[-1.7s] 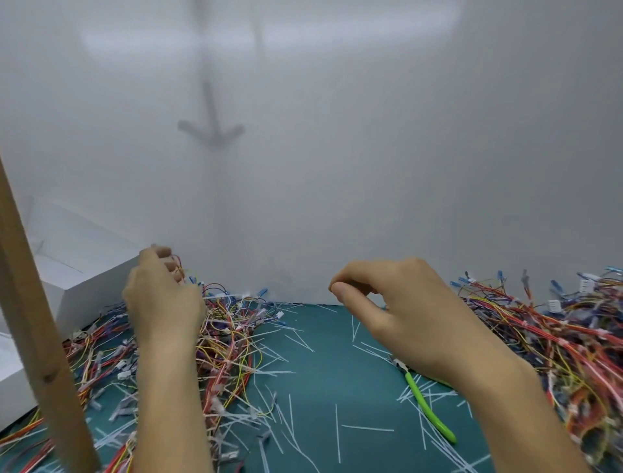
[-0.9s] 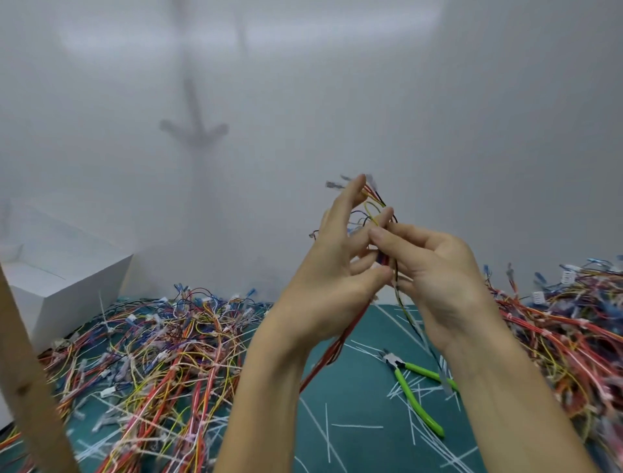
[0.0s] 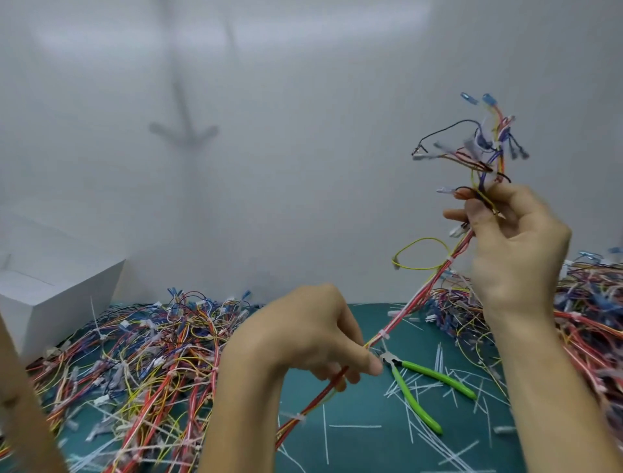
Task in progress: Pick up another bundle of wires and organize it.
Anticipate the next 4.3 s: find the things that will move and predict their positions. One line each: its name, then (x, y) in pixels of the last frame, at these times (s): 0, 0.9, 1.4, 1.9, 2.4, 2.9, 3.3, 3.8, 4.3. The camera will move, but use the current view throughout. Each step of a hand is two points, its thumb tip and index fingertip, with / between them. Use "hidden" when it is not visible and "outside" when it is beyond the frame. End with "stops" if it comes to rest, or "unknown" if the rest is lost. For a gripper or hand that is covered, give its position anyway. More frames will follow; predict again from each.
multicolored wire harness: (438, 273) (355, 242) (378, 279) (403, 291) (380, 294) (375, 295) (388, 292) stops
left hand: (377, 368)/(360, 370) (353, 259)/(358, 260) (324, 369)/(342, 363) (287, 311)/(291, 313) (330, 238)/(336, 234) (348, 249)/(358, 234) (342, 253)/(366, 209) (348, 252)/(360, 258) (350, 248)/(363, 253)
right hand: (477, 195)/(476, 181) (381, 253)/(378, 243) (388, 232)/(394, 272) (388, 237)/(362, 230) (352, 278)/(338, 275) (368, 228)/(362, 218) (381, 232)/(375, 228) (398, 222)/(380, 217) (389, 224)/(379, 219)

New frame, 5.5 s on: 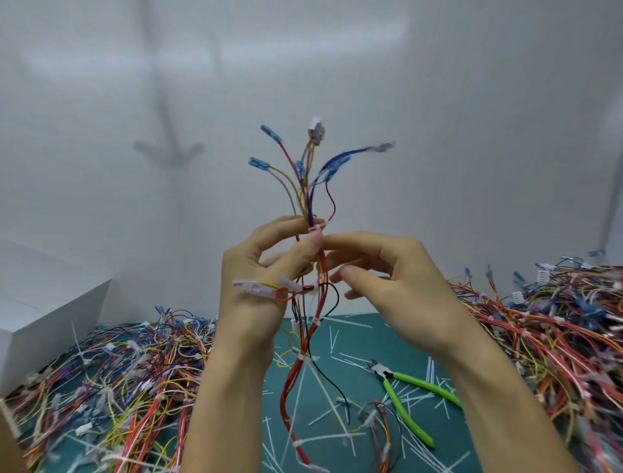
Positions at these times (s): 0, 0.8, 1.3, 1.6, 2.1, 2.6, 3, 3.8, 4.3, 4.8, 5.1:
multicolored wire harness: (317, 307) (303, 316) (327, 306) (329, 305) (318, 314) (340, 310) (360, 287) (361, 291) (348, 283) (331, 268) (306, 263)
right hand: (342, 269)/(314, 245) (285, 295)/(293, 271) (339, 250)/(326, 249) (338, 248)/(319, 260) (323, 291)/(318, 252) (336, 264)/(321, 268) (359, 236)/(355, 241) (363, 236)/(364, 245) (357, 251)/(355, 244) (362, 237)/(351, 243) (351, 253)/(356, 241)

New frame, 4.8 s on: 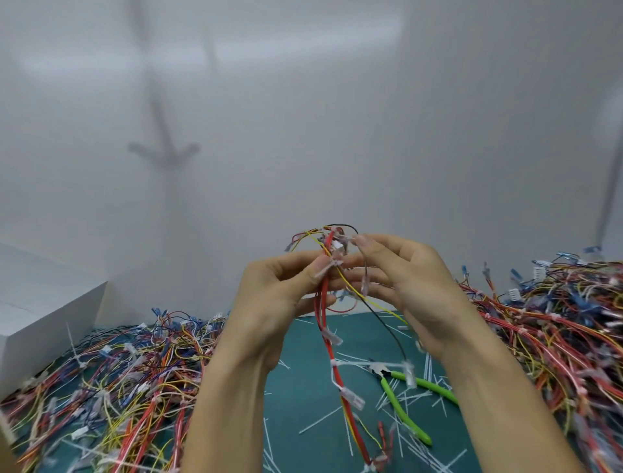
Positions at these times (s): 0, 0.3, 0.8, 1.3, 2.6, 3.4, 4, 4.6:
multicolored wire harness: (326, 268) (301, 263) (281, 268) (299, 274) (362, 279) (353, 265) (304, 287) (315, 293)
left hand: (331, 262)/(346, 262) (298, 253)/(305, 248) (268, 245)/(276, 240) (292, 242)/(300, 232) (354, 326)/(353, 334) (329, 296)/(343, 283) (291, 263)/(295, 250) (322, 282)/(338, 254)
right hand: (357, 236)/(346, 242) (346, 252)/(351, 240) (324, 304)/(342, 315) (317, 299)/(316, 304) (372, 239)/(369, 228) (349, 266)/(344, 247) (329, 347)/(320, 343) (367, 223)/(345, 232)

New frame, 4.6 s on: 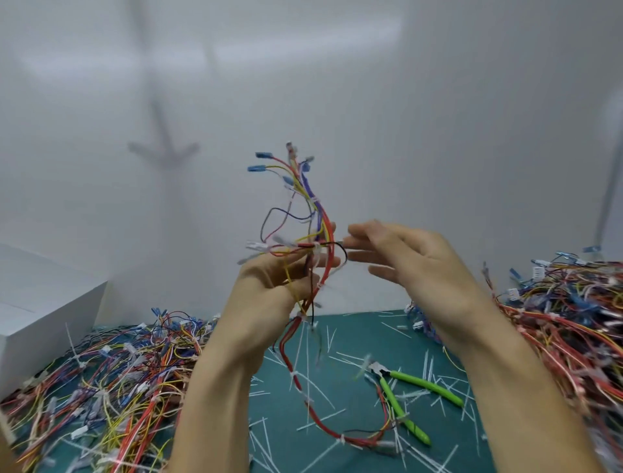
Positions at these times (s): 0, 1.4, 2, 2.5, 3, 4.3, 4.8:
multicolored wire harness: (313, 293) (361, 276) (347, 245) (347, 245) (358, 276) (378, 282) (343, 293)
left hand: (320, 282)/(336, 254) (318, 352)/(319, 360) (268, 266)/(287, 272) (272, 269)/(292, 274) (291, 319)/(302, 328) (264, 335)/(277, 272) (277, 230)/(297, 224)
right hand: (364, 223)/(343, 232) (410, 213)/(407, 210) (416, 212)/(413, 209) (417, 207)/(415, 204) (399, 214)/(394, 207) (416, 207)/(413, 197) (348, 238)/(347, 231)

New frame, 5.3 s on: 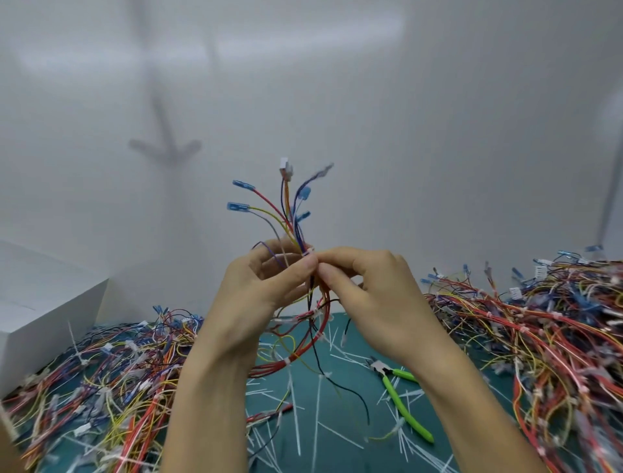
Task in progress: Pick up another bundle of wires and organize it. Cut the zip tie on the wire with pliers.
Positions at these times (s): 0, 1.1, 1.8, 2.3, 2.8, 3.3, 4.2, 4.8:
multicolored wire harness: (319, 312) (313, 325) (307, 322) (307, 321) (312, 319) stops
green-handled cutting pliers: (400, 383) (395, 384) (377, 302) (362, 298) stops
left hand: (315, 262)/(311, 252) (311, 263)/(300, 261) (302, 262)/(293, 254) (301, 259)/(293, 251) (305, 260)/(300, 251) stops
right hand: (318, 265)/(300, 262) (384, 384)/(400, 378) (351, 272)/(351, 301) (338, 270)/(339, 303) (335, 270)/(343, 306) stops

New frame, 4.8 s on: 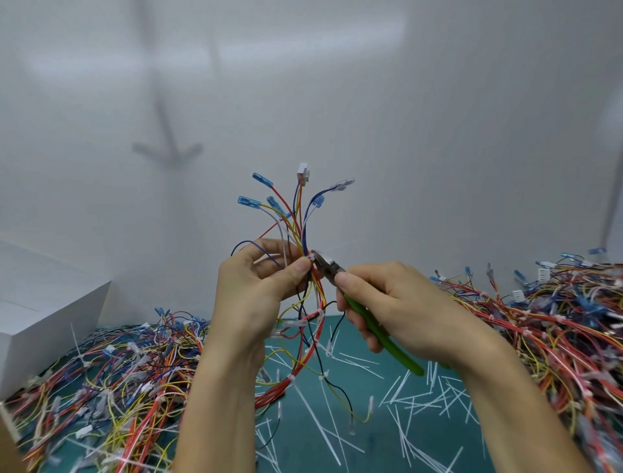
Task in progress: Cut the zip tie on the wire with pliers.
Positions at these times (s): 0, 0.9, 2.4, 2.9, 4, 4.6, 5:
multicolored wire harness: (315, 322) (315, 321) (334, 324) (307, 323) (306, 324) stops
green-handled cutting pliers: (362, 301) (370, 277) (376, 256) (363, 277) (365, 270) (366, 275) (366, 280)
left hand: (309, 261)/(300, 250) (309, 262)/(300, 257) (333, 258)/(332, 258) (291, 240)/(292, 247) (292, 244)/(294, 252) (299, 248)/(299, 259) (300, 250)/(302, 259)
right hand: (336, 272)/(344, 312) (341, 252)/(342, 277) (335, 263)/(355, 256) (330, 268)/(348, 277) (355, 279)/(348, 260) (356, 284)/(352, 264) (356, 285)/(351, 268)

